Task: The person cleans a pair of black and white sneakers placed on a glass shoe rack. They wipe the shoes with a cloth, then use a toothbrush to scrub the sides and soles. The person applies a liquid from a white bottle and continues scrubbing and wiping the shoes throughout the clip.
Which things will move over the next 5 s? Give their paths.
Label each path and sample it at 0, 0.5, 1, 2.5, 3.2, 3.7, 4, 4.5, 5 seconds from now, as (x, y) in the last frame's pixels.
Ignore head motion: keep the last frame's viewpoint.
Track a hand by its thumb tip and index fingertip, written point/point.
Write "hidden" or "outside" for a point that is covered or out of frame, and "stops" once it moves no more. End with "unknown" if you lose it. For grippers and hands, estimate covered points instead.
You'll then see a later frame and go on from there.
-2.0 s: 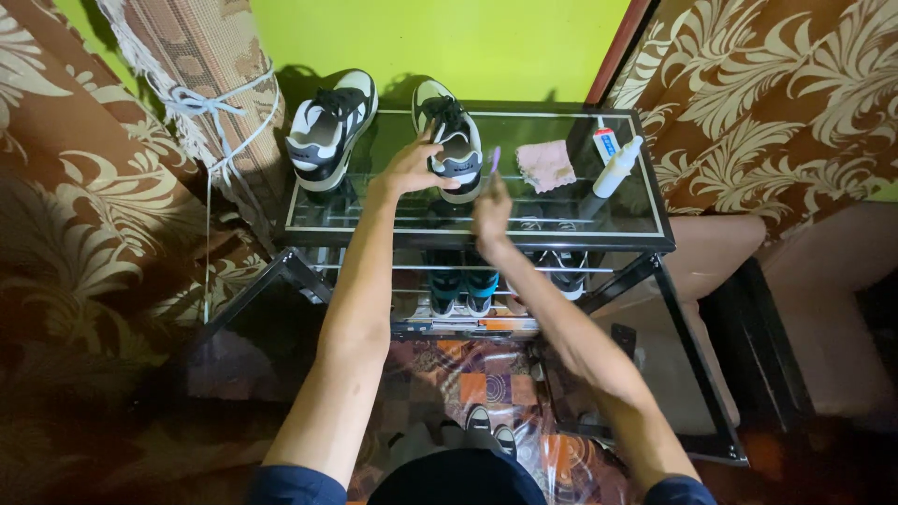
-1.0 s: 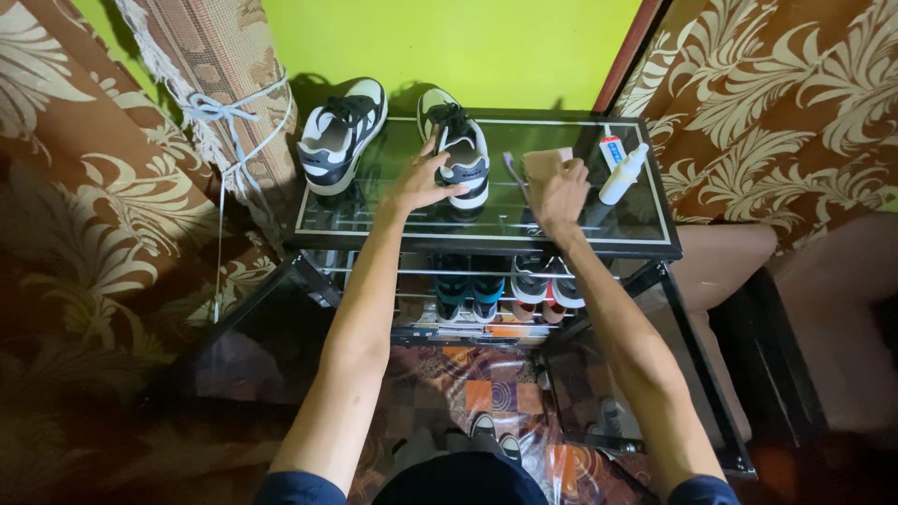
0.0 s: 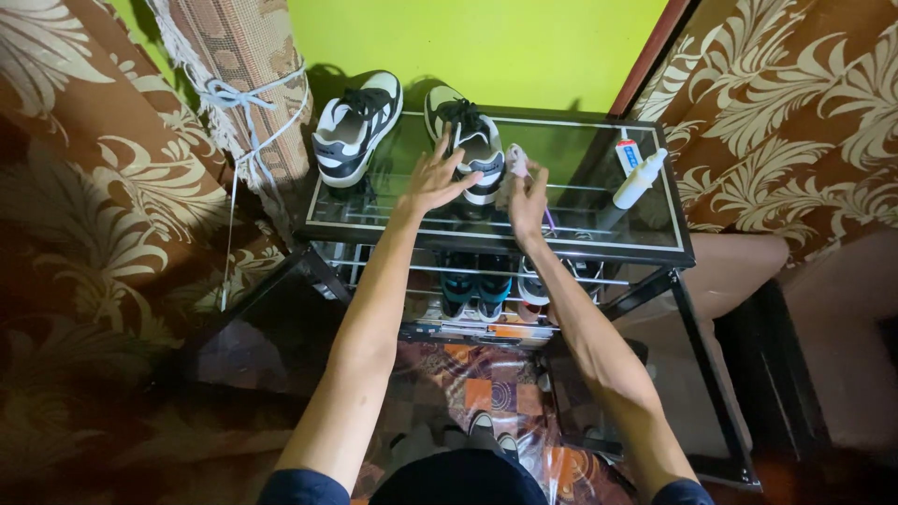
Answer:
pink cloth: (518, 163) (498, 178) (502, 183) (491, 183) (491, 182) (520, 169) (509, 179) stops
left hand: (482, 176)/(464, 154) (478, 173)/(462, 155) (482, 174)/(463, 157) (472, 189)/(469, 173) (480, 165)/(466, 161) (480, 168)/(468, 153) stops
right hand: (509, 175)/(517, 163) (493, 199)/(499, 174) (498, 189)/(506, 170) (501, 198)/(485, 184) (500, 205)/(481, 183) (516, 194)/(523, 165) (500, 196)/(502, 171) (502, 199)/(500, 177) (495, 196)/(494, 177)

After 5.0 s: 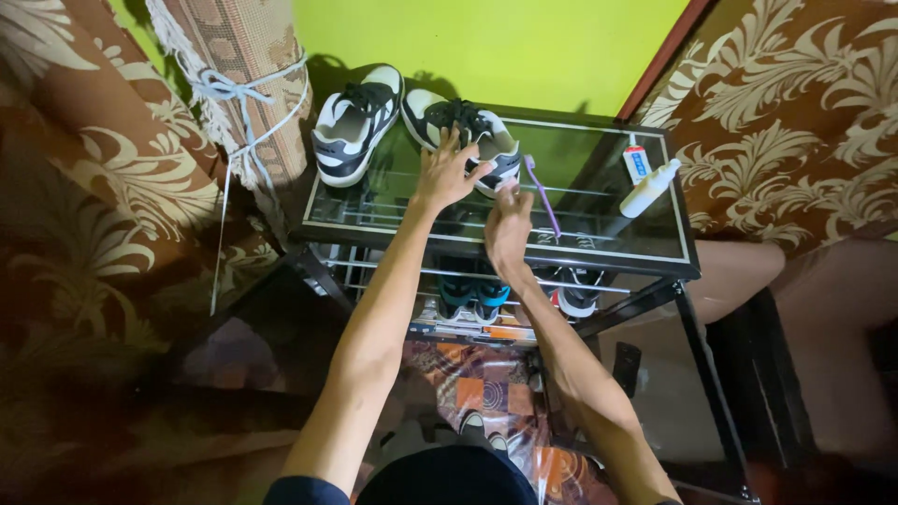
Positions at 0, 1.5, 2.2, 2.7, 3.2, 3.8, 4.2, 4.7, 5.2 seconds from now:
black and white sneaker: (464, 136) (475, 142) (475, 165) stops
pink cloth: (507, 187) (592, 175) (565, 169) (550, 180) (521, 182) (559, 157) (531, 175) (544, 165) (539, 164)
left hand: (490, 166)/(475, 159) (493, 167)/(492, 147) (508, 167)/(495, 148) (524, 159)/(514, 147) (521, 153)/(513, 146) (518, 140)/(509, 136) (515, 138)/(506, 135) (504, 141)/(504, 131) (503, 141)/(506, 130)
right hand: (497, 200)/(498, 181) (588, 196)/(597, 172) (565, 183)/(564, 161) (549, 190)/(544, 178) (524, 206)/(504, 183) (561, 168)/(560, 149) (527, 191)/(518, 173) (546, 180)/(540, 156) (523, 180)/(514, 166)

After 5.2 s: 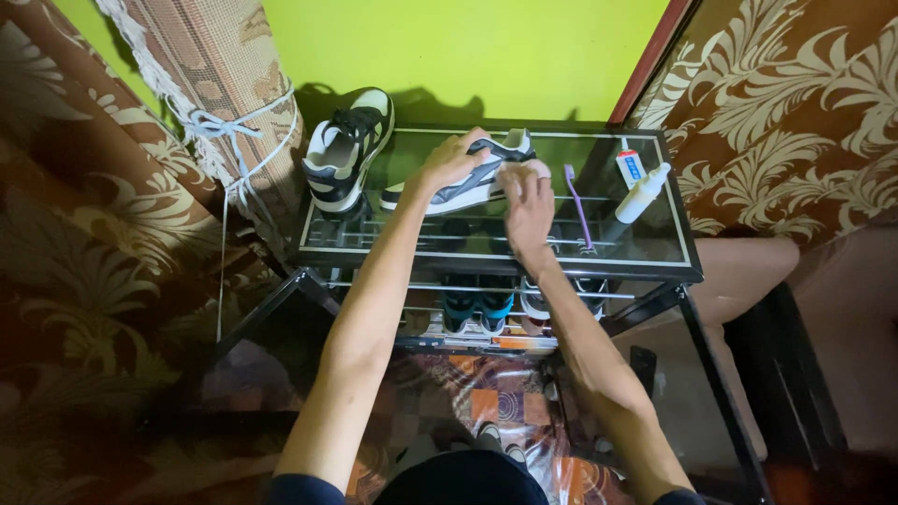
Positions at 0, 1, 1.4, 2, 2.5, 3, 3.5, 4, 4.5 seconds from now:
pink cloth: (528, 171) (512, 169) (496, 179) (522, 181) (518, 182) (524, 177) (507, 180) (517, 177) (503, 178)
left hand: (490, 152)/(493, 140) (493, 151)/(492, 143) (480, 156)/(489, 130) (488, 176)/(488, 149) (467, 187)/(468, 155) (458, 188)/(464, 175) (456, 193)/(459, 176) (455, 195)/(460, 182) (454, 199)/(460, 185)
right hand: (513, 188)/(503, 175) (515, 187)/(498, 171) (508, 199)/(484, 179) (528, 195)/(520, 175) (522, 196)/(512, 174) (516, 197)/(498, 175) (509, 199)/(492, 185) (513, 195)/(503, 168) (506, 196)/(490, 178)

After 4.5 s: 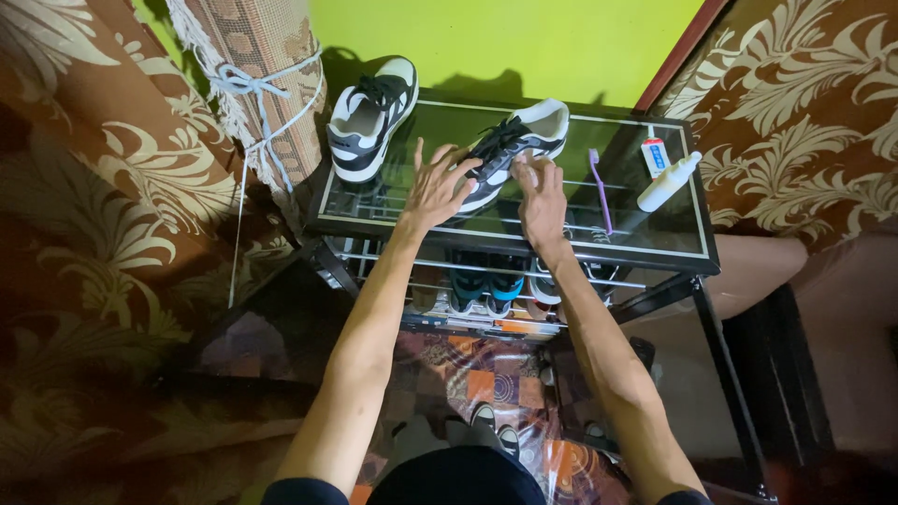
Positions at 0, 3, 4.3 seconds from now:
left hand: (473, 180)/(480, 166) (352, 473)/(370, 467) (463, 206)/(450, 171)
right hand: (527, 181)/(512, 161) (532, 183)/(522, 159) (541, 188)/(537, 162)

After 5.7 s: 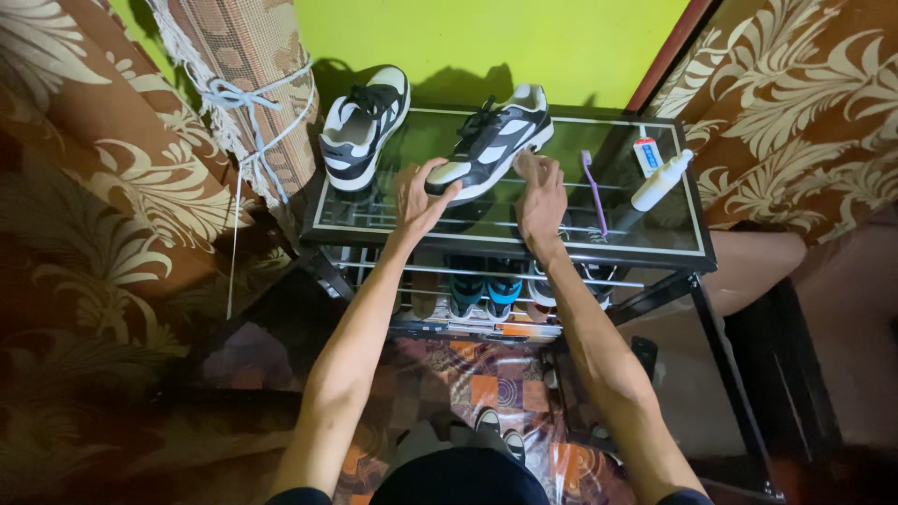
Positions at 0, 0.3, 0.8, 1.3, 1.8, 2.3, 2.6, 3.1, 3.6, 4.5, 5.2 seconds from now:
pink cloth: (526, 164) (518, 169) (512, 187) stops
white spray bottle: (661, 181) (661, 181) (661, 181) (640, 184) (555, 210) (545, 206) (555, 211) (556, 218) (541, 214) (544, 210) (642, 172)
left hand: (461, 183)/(445, 162) (461, 185)/(445, 161) (461, 187)/(445, 164) (463, 188)/(445, 165) (458, 181)/(440, 165) (449, 170)/(430, 167) (454, 175)/(431, 172) (444, 176)/(426, 176) (437, 172)/(429, 171) (439, 166)/(422, 160) (437, 169)/(423, 164)
right hand: (527, 182)/(522, 155) (520, 190)/(531, 167) (655, 143)/(718, 142) (652, 141)/(645, 160) (573, 145)/(546, 192) (549, 178)/(537, 176) (587, 146)/(547, 185) (574, 155)/(562, 204) (545, 163)/(535, 206) (549, 158)/(530, 200) (633, 148)/(654, 147)

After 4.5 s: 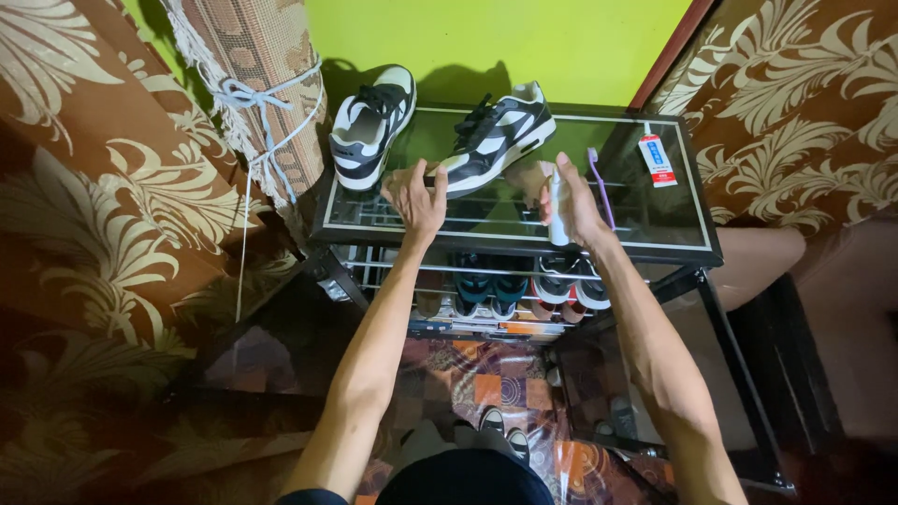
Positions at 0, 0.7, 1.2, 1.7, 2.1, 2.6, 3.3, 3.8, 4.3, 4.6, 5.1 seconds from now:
purple toothbrush: (602, 189) (602, 189) (602, 189) (595, 177) (564, 168) (514, 173) (519, 172) (515, 179) (518, 179) (527, 170) (523, 172)
white spray bottle: (557, 206) (653, 167) (646, 171) stops
left hand: (448, 164)/(431, 158) (447, 167)/(432, 162) (446, 167)/(427, 163) (448, 174)/(435, 173) (448, 172)/(438, 170) (446, 175)/(436, 178) stops
right hand: (560, 154)/(541, 197) (642, 144)/(664, 143) (624, 156)/(677, 158) (595, 189)/(606, 195) (573, 202)/(573, 185) (521, 195)/(518, 187) (528, 194)/(525, 190) (525, 195)/(523, 196) (522, 196)/(529, 205) (534, 193)/(530, 185) (527, 199)/(529, 198)

